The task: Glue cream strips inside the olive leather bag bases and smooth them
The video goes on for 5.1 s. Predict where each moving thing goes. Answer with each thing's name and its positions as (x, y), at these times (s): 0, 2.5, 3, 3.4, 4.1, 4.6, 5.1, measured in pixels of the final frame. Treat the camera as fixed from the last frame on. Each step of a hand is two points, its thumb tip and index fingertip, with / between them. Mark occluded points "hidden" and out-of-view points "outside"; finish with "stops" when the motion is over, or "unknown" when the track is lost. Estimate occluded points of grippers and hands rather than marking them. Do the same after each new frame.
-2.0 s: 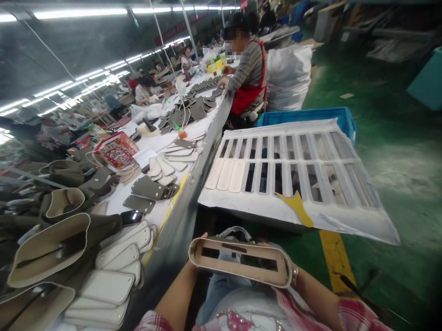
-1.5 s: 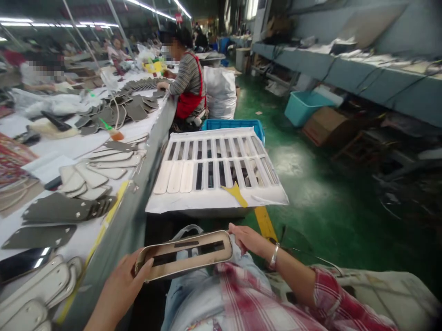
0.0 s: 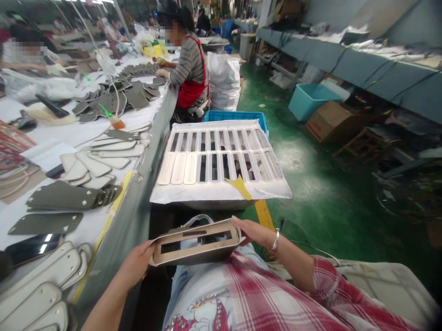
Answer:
olive leather bag with cream lining: (197, 245) (195, 235) stops
cream base strip with olive divider: (166, 168) (166, 168) (166, 168) (166, 168) (166, 168) (165, 169) (165, 159)
left hand: (159, 244)/(161, 247) outside (63, 232)/(60, 225) (135, 197)/(135, 192) (163, 175)/(161, 176) (158, 174)/(161, 175) (161, 166)/(165, 166)

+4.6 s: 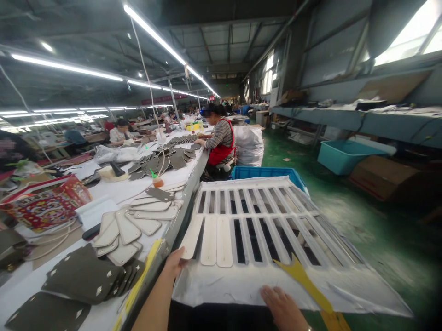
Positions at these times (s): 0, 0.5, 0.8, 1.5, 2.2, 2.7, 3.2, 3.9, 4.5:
cream base strip with olive divider: (192, 236) (196, 225) (215, 203) (269, 285) outside outside outside outside outside
left hand: (185, 245)/(187, 246) (192, 239)/(195, 238) (202, 217)/(207, 215) outside outside outside outside outside outside
right hand: (285, 311)/(261, 291) (266, 286)/(250, 276) (261, 292)/(250, 276) outside/(265, 303) outside outside outside outside outside

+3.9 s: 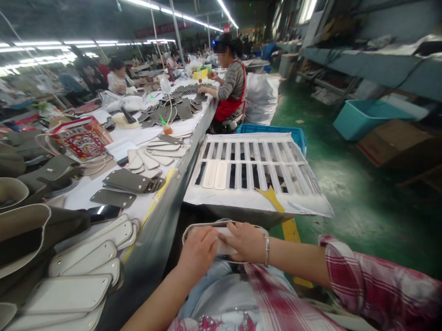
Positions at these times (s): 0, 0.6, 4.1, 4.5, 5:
olive leather bag with cream lining: (225, 252) (231, 245) (230, 249) (229, 251) (225, 250)
left hand: (214, 242)/(216, 232) (239, 272)/(251, 243) (187, 237)/(186, 245) (184, 242)/(186, 243) (189, 235)/(186, 244)
right hand: (229, 259)/(220, 235) (270, 233)/(262, 217) (275, 230)/(272, 250) (271, 247)/(275, 256) (271, 253)/(274, 262)

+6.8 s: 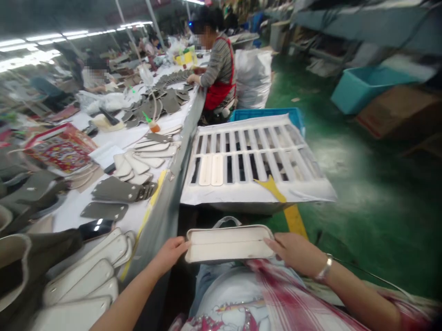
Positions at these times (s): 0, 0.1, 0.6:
olive leather bag with cream lining: (230, 251) (224, 252) (221, 252)
cream base strip with olive divider: (230, 244) (224, 246) (221, 245)
left hand: (189, 242)/(177, 252) (190, 245)/(180, 255) (255, 268)/(260, 248)

